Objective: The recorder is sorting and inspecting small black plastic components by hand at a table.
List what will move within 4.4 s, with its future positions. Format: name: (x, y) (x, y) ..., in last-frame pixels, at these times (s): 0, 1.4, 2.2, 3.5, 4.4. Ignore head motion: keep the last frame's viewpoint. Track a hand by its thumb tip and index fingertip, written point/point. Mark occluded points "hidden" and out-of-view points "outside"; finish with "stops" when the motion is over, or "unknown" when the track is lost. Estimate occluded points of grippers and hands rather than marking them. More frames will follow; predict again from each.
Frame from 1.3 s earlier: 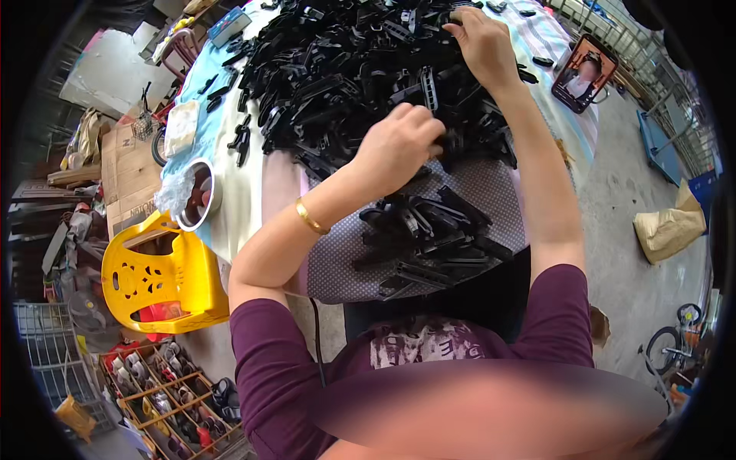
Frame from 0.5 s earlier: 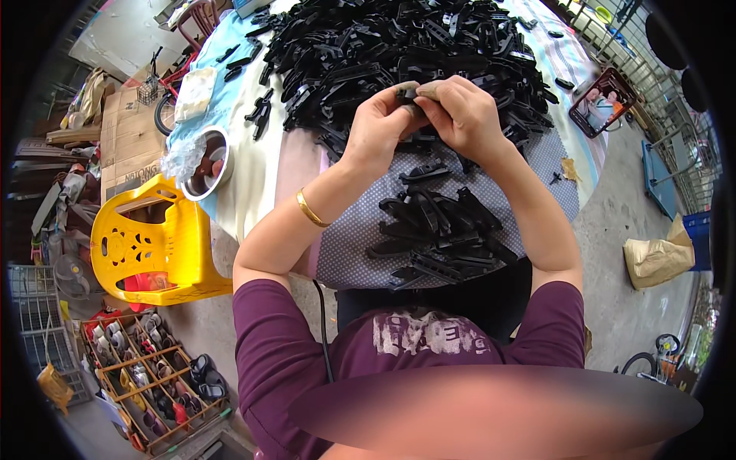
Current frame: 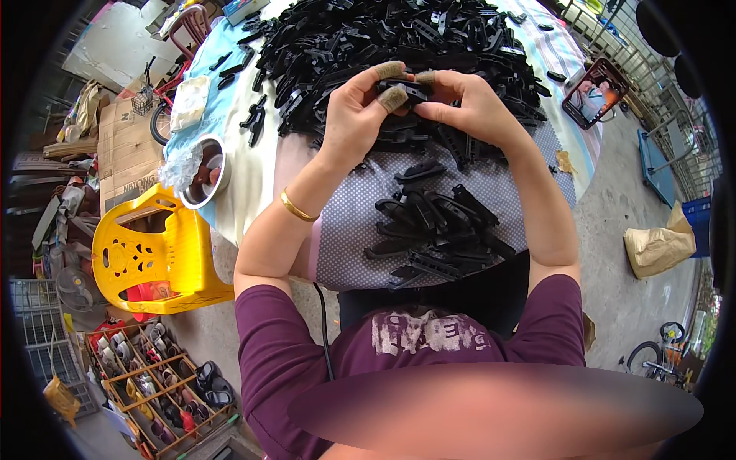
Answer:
black plastic clip: hidden (431, 105) (419, 90) hidden hidden
black plastic clip: hidden hidden hidden (453, 104) (436, 90)
left hand: (398, 90)/(398, 65) (436, 119)/(433, 101) (411, 97)/(403, 75) (449, 102)/(455, 92) (424, 80)/(434, 84)
right hand: (420, 111)/(412, 72) (484, 57)/(477, 40) (427, 113)/(420, 77) (500, 53)/(492, 31) (444, 90)/(434, 62)

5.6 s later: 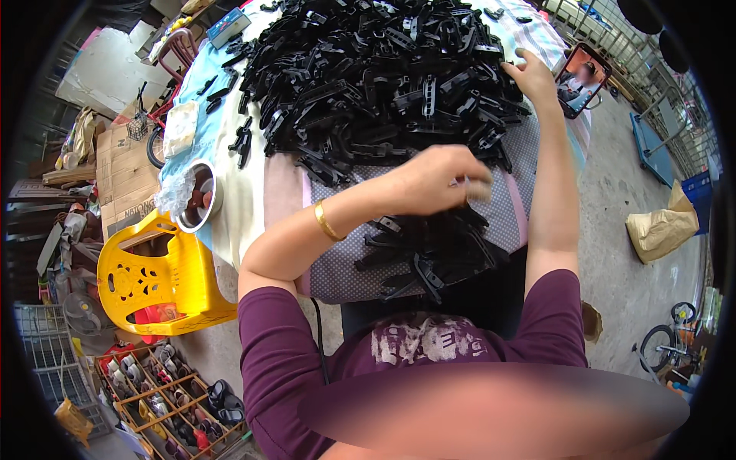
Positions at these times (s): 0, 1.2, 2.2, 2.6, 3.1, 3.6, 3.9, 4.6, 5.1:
black plastic clip: hidden (398, 88) (462, 198) (496, 212) stops
black plastic clip: hidden hidden hidden (446, 91) (397, 91) (402, 91) (426, 106) hidden hidden
black plastic clip: hidden hidden hidden hidden hidden hidden hidden (419, 104) (403, 83)
left hand: (476, 207)/(487, 181) (392, 96)/(397, 76) (455, 191)/(469, 166) (439, 124)/(444, 106) (396, 100)/(397, 78) (399, 101)/(396, 73) (410, 118)/(415, 97) (411, 115)/(407, 97) (413, 119)/(398, 76)
right hand: (502, 61)/(516, 51) (410, 96)/(401, 73) (484, 49)/(480, 36) (487, 50)/(488, 38) (415, 98)/(406, 82) (415, 113)/(409, 84) (439, 75)/(425, 61) (464, 42)/(461, 32) (402, 96)/(405, 59)

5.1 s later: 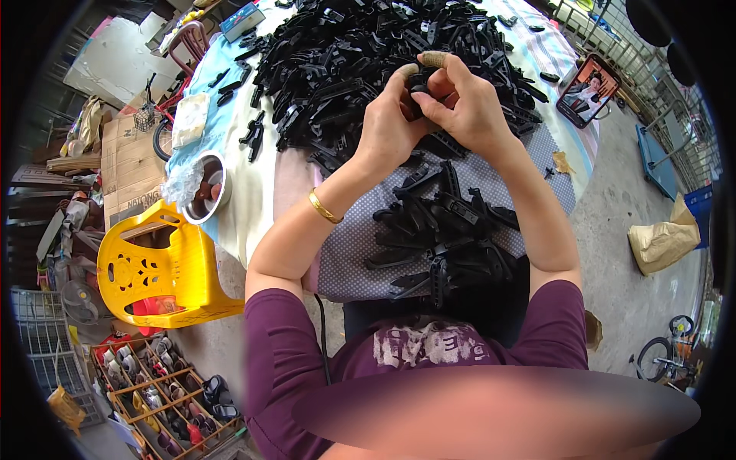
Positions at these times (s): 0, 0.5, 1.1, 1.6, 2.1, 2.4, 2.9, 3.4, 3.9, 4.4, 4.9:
black plastic clip: (419, 85) (427, 96) (423, 91) (453, 119) hidden hidden hidden hidden hidden hidden hidden
black plastic clip: hidden hidden hidden hidden hidden hidden (420, 88) (432, 97) (442, 105) (437, 101) (428, 100)
left hand: (427, 121)/(414, 78) (409, 88)/(418, 81) (411, 93)/(414, 77) (442, 133)/(450, 109) (430, 147)/(439, 137) (429, 145)/(438, 136) (409, 97)/(411, 89) (399, 88)/(418, 105) (418, 103)/(425, 112) (408, 88)/(421, 100) (424, 109)/(424, 101)
right hand: (418, 97)/(423, 62) (425, 95)/(422, 54) (422, 109)/(420, 68) (485, 71)/(453, 50) (467, 62)/(466, 45) (439, 53)/(444, 47) (431, 33)/(432, 14) (438, 100)/(433, 85) (442, 113)/(427, 97) (439, 109)/(436, 91) (437, 122)/(428, 93)

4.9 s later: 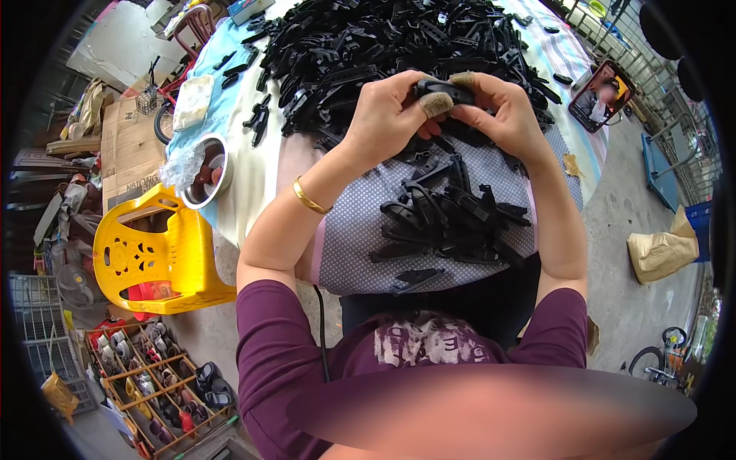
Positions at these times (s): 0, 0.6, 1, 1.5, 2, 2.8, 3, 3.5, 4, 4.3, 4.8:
small pile of black plastic clips: (449, 221) (449, 221) (449, 221) (449, 221) (449, 221) (443, 227) (447, 246) (505, 298) hidden hidden hidden
black plastic clip: (444, 92) (451, 241) hidden hidden hidden hidden hidden hidden hidden hidden hidden
black plastic clip: hidden hidden (440, 104) (413, 124) (405, 128) (427, 173) hidden hidden hidden hidden hidden
left hand: (440, 101)/(439, 92) (439, 250)/(456, 220) (394, 161)/(396, 146) (387, 117)/(398, 106) (399, 135)/(399, 105) (420, 207)/(415, 159) (441, 265)/(439, 195) (456, 343)/(491, 303) outside/(289, 4) outside outside
right hand: (452, 115)/(444, 84) (394, 151)/(388, 126) (441, 107)/(431, 86) (425, 133)/(420, 117) (413, 150)/(406, 109) (448, 193)/(435, 152) (466, 241)/(447, 181) (560, 270)/(506, 254) (497, 87)/(505, 65) (495, 90)/(507, 68) (483, 90)/(506, 59)

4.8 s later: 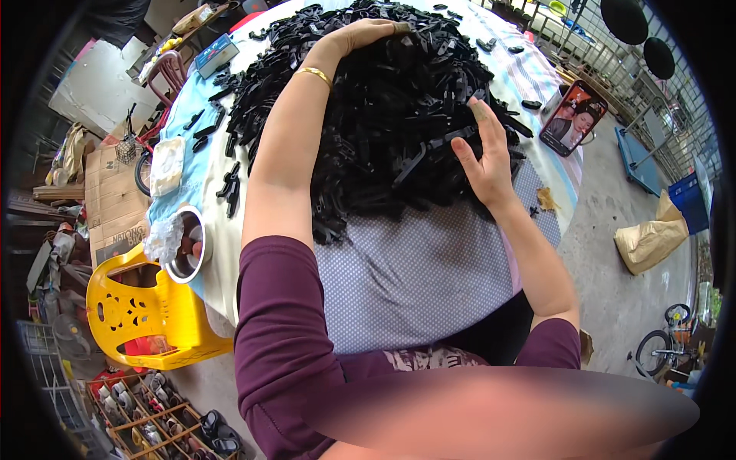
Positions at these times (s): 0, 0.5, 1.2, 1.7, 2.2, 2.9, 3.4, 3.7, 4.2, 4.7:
large heap of black plastic parts: (379, 115) (372, 132) (392, 171) stops
black plastic clip: hidden hidden hidden (465, 256) (500, 264) (481, 297) (464, 282) (477, 292) (469, 305) (466, 306)
left hand: (404, 30)/(399, 29) (465, 124)/(464, 90) (431, 278)/(440, 253) (457, 223)/(479, 212) (483, 206)/(490, 195) (468, 254)/(465, 262) (472, 295)/(479, 276) (463, 297)/(483, 272) (464, 312)/(481, 291) (484, 211)/(509, 199)
right hand: (452, 140)/(474, 101) (435, 150)/(473, 105) (476, 238)/(474, 213) (456, 257)/(464, 242) (497, 270)/(507, 249) (468, 305)/(485, 294) (473, 296)/(481, 289) (471, 307)/(482, 272) (485, 258)/(489, 232) (492, 271)/(499, 252)

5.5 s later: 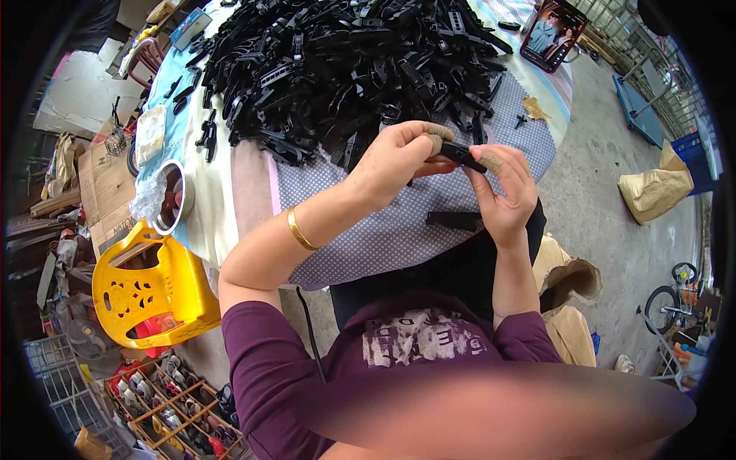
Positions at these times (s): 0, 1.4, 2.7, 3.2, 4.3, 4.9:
black plastic clip: (460, 154) (457, 202) stops
black plastic clip: (478, 127) (485, 134) (451, 151) (459, 159) (450, 185) (450, 185)
left hand: (440, 140)/(450, 137) (459, 164)/(451, 144) (446, 161)/(453, 136) (452, 174)/(467, 149) (434, 138)/(440, 123) (438, 149)/(445, 127)
right hand: (469, 167)/(475, 151) (489, 149)/(501, 118) (461, 158)/(470, 128) (474, 164)/(471, 145) (462, 88)/(462, 71) (460, 130)/(449, 123)

